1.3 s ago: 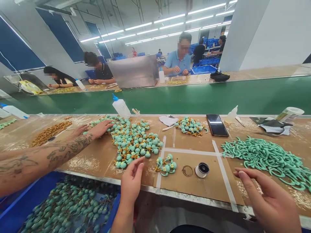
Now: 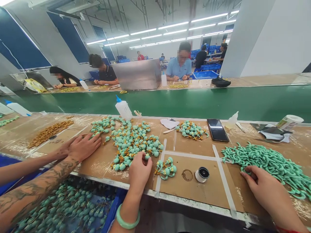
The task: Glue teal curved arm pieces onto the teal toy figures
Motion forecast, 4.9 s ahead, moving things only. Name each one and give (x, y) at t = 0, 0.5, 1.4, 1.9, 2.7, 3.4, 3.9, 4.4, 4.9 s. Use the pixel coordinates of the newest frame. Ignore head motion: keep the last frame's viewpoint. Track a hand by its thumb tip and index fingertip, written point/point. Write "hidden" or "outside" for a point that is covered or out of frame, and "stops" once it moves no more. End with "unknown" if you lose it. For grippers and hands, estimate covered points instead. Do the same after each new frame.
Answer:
teal toy figure with orange legs: (146, 157) (137, 154) (150, 173) (165, 177) (162, 178) (167, 187) (168, 188) (170, 189) (173, 190)
teal curved arm piece: (247, 173) (245, 172) (251, 173) (246, 179) (235, 180) (232, 185) (224, 182) (222, 174) (208, 164)
left hand: (149, 158)/(147, 157) (137, 151)/(141, 152) (149, 164)/(155, 169) (161, 166)/(168, 171) (161, 174)/(170, 176) (166, 182)/(174, 184) (166, 182)/(174, 184) (169, 182)/(177, 185) (172, 184)/(180, 184)
right hand: (243, 172)/(245, 173) (240, 172)/(245, 175) (257, 173)/(250, 170) (252, 175)/(247, 175) (237, 180)/(234, 175) (233, 181)/(229, 180) (223, 178)/(217, 175) (220, 170)/(223, 179) (203, 162)/(214, 169)

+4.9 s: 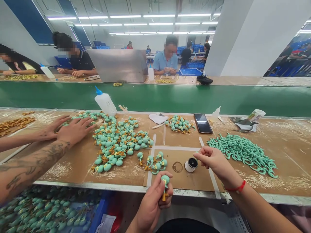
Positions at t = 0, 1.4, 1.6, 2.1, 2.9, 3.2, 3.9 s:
teal toy figure with orange legs: (165, 185) (172, 185) (171, 184) (171, 183) (173, 185) stops
teal curved arm piece: (197, 156) (200, 158) (204, 159) (204, 159) (199, 164) stops
left hand: (164, 179)/(171, 178) (172, 183)/(174, 175) (172, 183)/(174, 174) (172, 182)/(174, 174) (175, 187)/(175, 174) (176, 187)/(177, 175) (177, 187)/(177, 178)
right hand: (193, 154)/(202, 160) (199, 159)/(206, 164) (203, 156)/(206, 163) (203, 159)/(207, 164) (198, 168)/(206, 168) stops

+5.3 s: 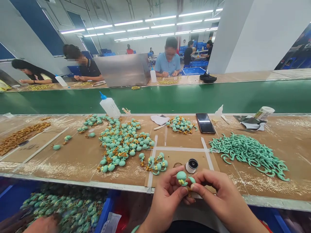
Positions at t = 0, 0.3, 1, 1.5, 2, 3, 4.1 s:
teal toy figure with orange legs: (182, 180) (185, 182) (188, 190) (190, 193) (189, 195) (191, 195) (187, 195)
teal curved arm piece: (192, 180) (192, 186) (191, 204) (193, 209) (192, 210) (194, 204) (189, 204)
left hand: (189, 187)/(184, 169) (191, 190)/(187, 169) (182, 208)/(186, 185) (186, 217)/(190, 193) (185, 213)/(189, 192) (192, 208)/(195, 191) (189, 205)/(191, 191)
right hand: (191, 185)/(194, 198) (194, 190)/(193, 197) (194, 215)/(197, 185) (199, 219)/(198, 195) (197, 217)/(196, 195) (197, 209)/(194, 190) (191, 206)/(190, 191)

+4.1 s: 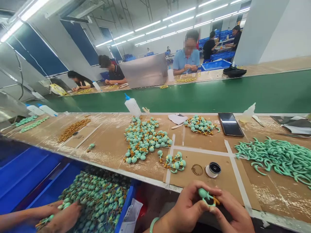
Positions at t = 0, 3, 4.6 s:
teal toy figure with orange legs: (207, 195) (205, 194) (167, 177)
teal curved arm piece: (210, 205) (207, 203) (170, 179)
left hand: (210, 206)/(212, 193) (206, 205)/(210, 190) (168, 184)/(170, 178)

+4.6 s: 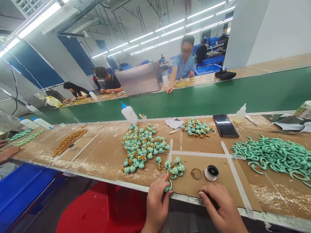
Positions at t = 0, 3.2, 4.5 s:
teal toy figure with orange legs: (167, 184) (162, 179) (162, 179)
teal curved arm piece: (170, 186) (167, 179) (167, 179)
teal curved arm piece: hidden (245, 162) (224, 175)
right hand: (201, 195)/(201, 199) (257, 165)/(246, 162) (226, 178)/(222, 181)

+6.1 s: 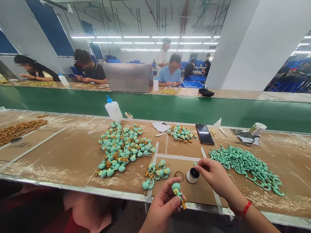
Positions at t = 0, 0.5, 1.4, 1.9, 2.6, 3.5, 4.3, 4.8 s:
teal toy figure with orange legs: (178, 194) (176, 192) (177, 192) (176, 192) (177, 193) (184, 190) (190, 190) (193, 194)
teal curved arm piece: (195, 164) (195, 164) (196, 164) (198, 171) (198, 172) (195, 186) (196, 192) (199, 206)
left hand: (180, 197)/(180, 180) (178, 195)/(178, 180) (179, 194)/(178, 180) (178, 194)/(178, 179) (180, 196)/(178, 179) (189, 195)/(183, 178) (196, 196)/(191, 177) (195, 205)/(195, 186)
right hand: (195, 165)/(198, 172) (194, 166)/(198, 172) (197, 165)/(201, 171) (197, 170)/(205, 176) (197, 171)/(203, 177) (198, 187)/(194, 196) (200, 198)/(201, 208) (201, 207)/(205, 200)

